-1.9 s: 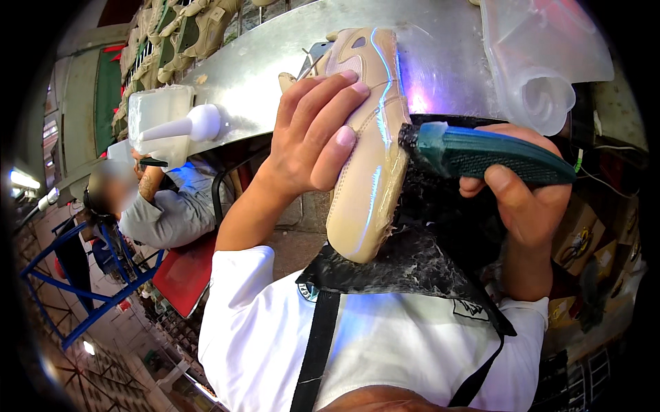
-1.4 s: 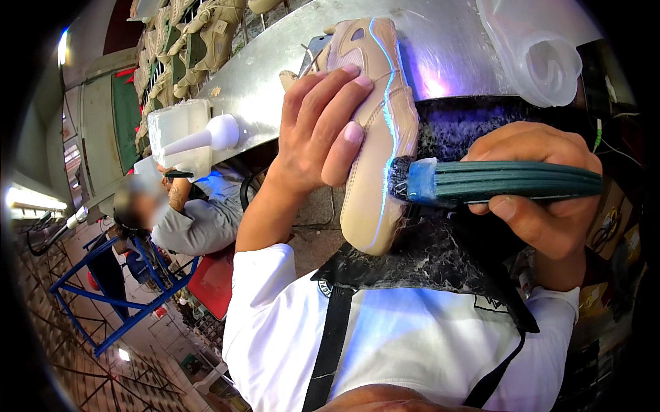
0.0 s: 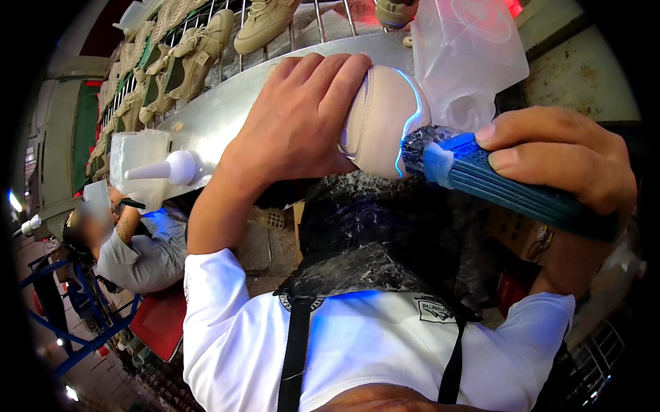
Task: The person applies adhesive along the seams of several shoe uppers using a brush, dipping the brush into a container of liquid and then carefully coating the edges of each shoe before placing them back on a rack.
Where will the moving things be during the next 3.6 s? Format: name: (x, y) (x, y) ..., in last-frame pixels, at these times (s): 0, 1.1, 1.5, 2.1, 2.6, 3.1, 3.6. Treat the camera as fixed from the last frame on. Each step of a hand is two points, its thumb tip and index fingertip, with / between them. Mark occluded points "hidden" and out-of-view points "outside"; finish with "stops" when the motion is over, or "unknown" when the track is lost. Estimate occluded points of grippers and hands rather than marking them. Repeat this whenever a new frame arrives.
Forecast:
dark teal glue brush: (505, 180) (465, 75) (451, 64) (417, 94) (393, 97) (388, 105) (389, 115)
beige shoe upper on blue last: (384, 122) (333, 74) (336, 69) (320, 74) (314, 84) (310, 94) (303, 92)
left hand: (353, 142)/(371, 58) (305, 152)/(325, 71) (313, 139)/(336, 55) (309, 120)/(316, 8) (305, 89)/outside (305, 82)/(300, 3) (287, 106)/(309, 11)
right hand: (522, 202)/(519, 164) (480, 112)/(456, 43) (482, 83)/(439, 31) (439, 108)/(411, 78) (411, 111)/(391, 85) (399, 117)/(386, 91) (392, 125)/(385, 98)

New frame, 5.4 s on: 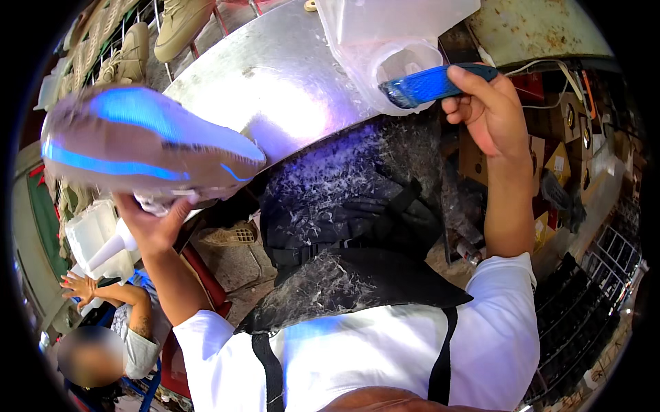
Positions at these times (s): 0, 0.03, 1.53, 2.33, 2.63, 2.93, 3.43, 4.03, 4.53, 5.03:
dark teal glue brush: (437, 85) (438, 84) (365, 195) (388, 220) (396, 205) (403, 188) (426, 144) (423, 98) (376, 88) (315, 121)
beige shoe upper on blue last: (150, 144) (152, 142) (240, 178) (242, 188) (242, 184) (237, 175) (235, 157) (224, 154) (214, 172) (213, 187)
left hand: (186, 198)/(135, 161) (182, 191)/(123, 151) (194, 195)/(184, 86) (185, 188)/(190, 84) (177, 165)/(194, 94) (169, 157)/(191, 96) (162, 151)/(197, 123) (185, 175)/(234, 159) (196, 202)/(248, 192) (220, 200)/(270, 197)
right hand: (457, 76)/(444, 72) (464, 72)/(450, 69) (382, 222)/(365, 169) (405, 254)/(382, 194) (411, 251)/(392, 170) (436, 213)/(399, 154) (465, 151)/(422, 110) (321, 78)/(256, 61) (327, 120)/(264, 112) (366, 138)/(293, 123)

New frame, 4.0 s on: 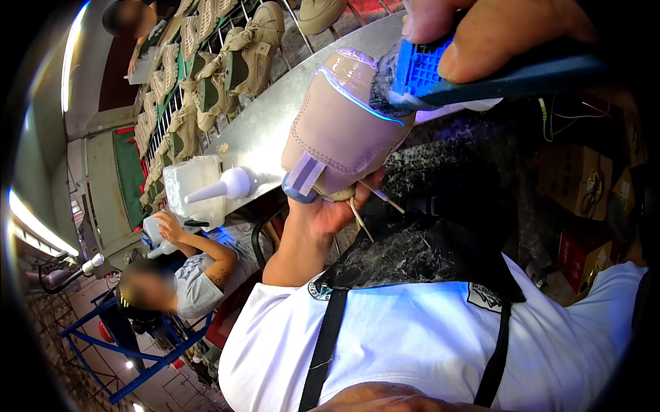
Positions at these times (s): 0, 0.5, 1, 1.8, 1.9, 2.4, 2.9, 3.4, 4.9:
dark teal glue brush: (485, 77) (459, 68) (435, 77) (399, 61) (414, 101) (474, 102) (475, 110) (461, 54) (576, 109)
beige shoe upper on blue last: (345, 124) (337, 135) (338, 145) (342, 131) (337, 132) (350, 134) (350, 132) (341, 124) outside
left hand: (311, 136)/(353, 129) (316, 158)/(364, 155) (340, 157)/(384, 157) (282, 121)/(301, 75) (277, 121)/(291, 73) (301, 110)/(308, 64) (299, 103)/(305, 64) (297, 117)/(299, 59) outside
right hand: (432, 64)/(397, 51) (437, 84)/(406, 75) (456, 88)/(427, 74) (430, 66)/(408, 54) (438, 117)/(412, 69) (474, 124)/(456, 82) (491, 119)/(459, 87) (466, 60)/(456, 46) (584, 126)/(572, 104)

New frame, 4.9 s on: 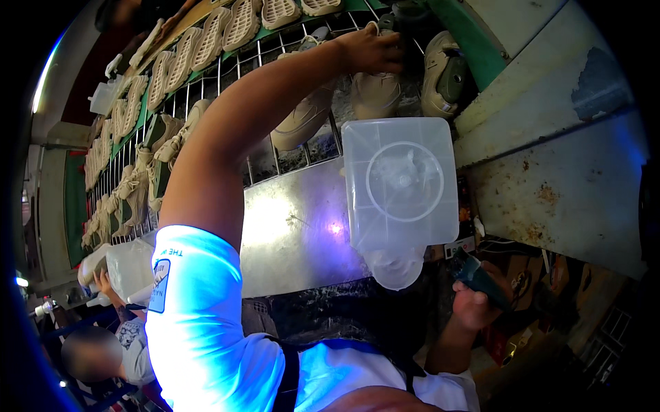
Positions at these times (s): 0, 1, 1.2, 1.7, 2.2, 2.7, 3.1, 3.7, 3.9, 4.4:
dark teal glue brush: (482, 281) (486, 284) (470, 274) (462, 282) (462, 279) (455, 281) (442, 252) (418, 248) (426, 248) (341, 279)
beige shoe upper on green last: (198, 182) (198, 182) (235, 142) (269, 110) (268, 109) (268, 121) (268, 121) (268, 121) (268, 121) hidden
beige shoe upper on green last: (164, 180) (164, 180) (164, 180) (164, 180) (164, 180) (196, 144) (167, 203) (214, 216) (203, 222) (272, 295)
left hand: (372, 67)/(403, 69) (230, 97)/(211, 81) (243, 149)/(219, 111) (280, 111)/(240, 72) (251, 87)/(237, 87) (224, 109)/(216, 101) (139, 168)/(88, 167) (245, 246)/(214, 206) (236, 249)/(203, 209) (256, 319)/(251, 293)
right hand: (481, 302)/(481, 272) (505, 306)/(498, 276) (492, 295)/(477, 265) (484, 299)/(459, 273) (476, 296)/(467, 261) (473, 301)/(466, 262) (447, 255)/(450, 234) (410, 254)/(414, 238) (428, 250)/(427, 239) (369, 278)/(346, 273)

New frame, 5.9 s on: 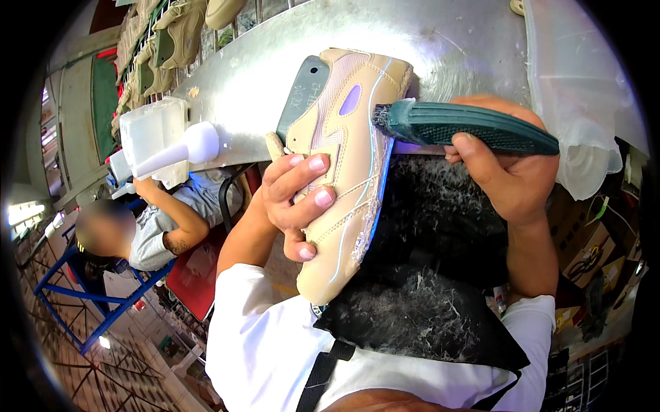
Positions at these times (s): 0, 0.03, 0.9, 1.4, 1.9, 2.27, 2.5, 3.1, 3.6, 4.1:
dark teal glue brush: (464, 126) (465, 124) (453, 195) (451, 235) (452, 271) (456, 302) (454, 323) (464, 338) (525, 320) (488, 383)
beige shoe upper on green last: (345, 170) (345, 170) (349, 167) (352, 167) (355, 175) (364, 180) (369, 183) (376, 163) (391, 174) (411, 157)
left hand: (356, 212)/(304, 258) (356, 214)/(305, 259) (357, 203)/(312, 255) (348, 211)/(327, 257) (342, 220)/(347, 226) (356, 201)/(360, 205) (361, 192)/(365, 213) (358, 151)/(345, 110) (378, 170)/(386, 157) (389, 151)/(414, 89)
right hand: (463, 140)/(456, 112) (462, 136)/(457, 108) (451, 210)/(448, 182) (446, 249)/(453, 230) (449, 277)/(453, 257) (443, 314)/(461, 291) (446, 332)/(462, 313) (457, 343)/(480, 328) (532, 350)/(538, 282) (483, 379)/(513, 368)

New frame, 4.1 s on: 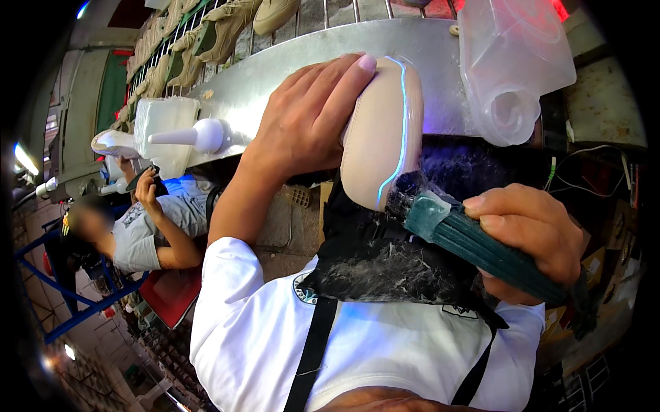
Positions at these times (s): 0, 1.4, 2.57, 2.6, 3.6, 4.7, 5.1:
dark teal glue brush: (476, 245) (464, 102) (433, 79) (430, 78) (419, 92) (560, 138) (534, 137)
beige shoe upper on green last: (379, 132) (356, 38) (342, 63) (341, 62) (327, 74) (251, 86) (254, 92)
left hand: (362, 115)/(373, 58) (334, 114)/(351, 16) (343, 78)/outside (344, 75)/outside (332, 62)/outside (285, 137)/(257, 74) (285, 154)/(254, 104)
right hand: (470, 244)/(490, 214) (480, 118)/(465, 76) (452, 96)/(432, 65) (450, 96)/(430, 64) (423, 102)/(417, 77) (567, 133)/(566, 124) (533, 142)/(534, 129)

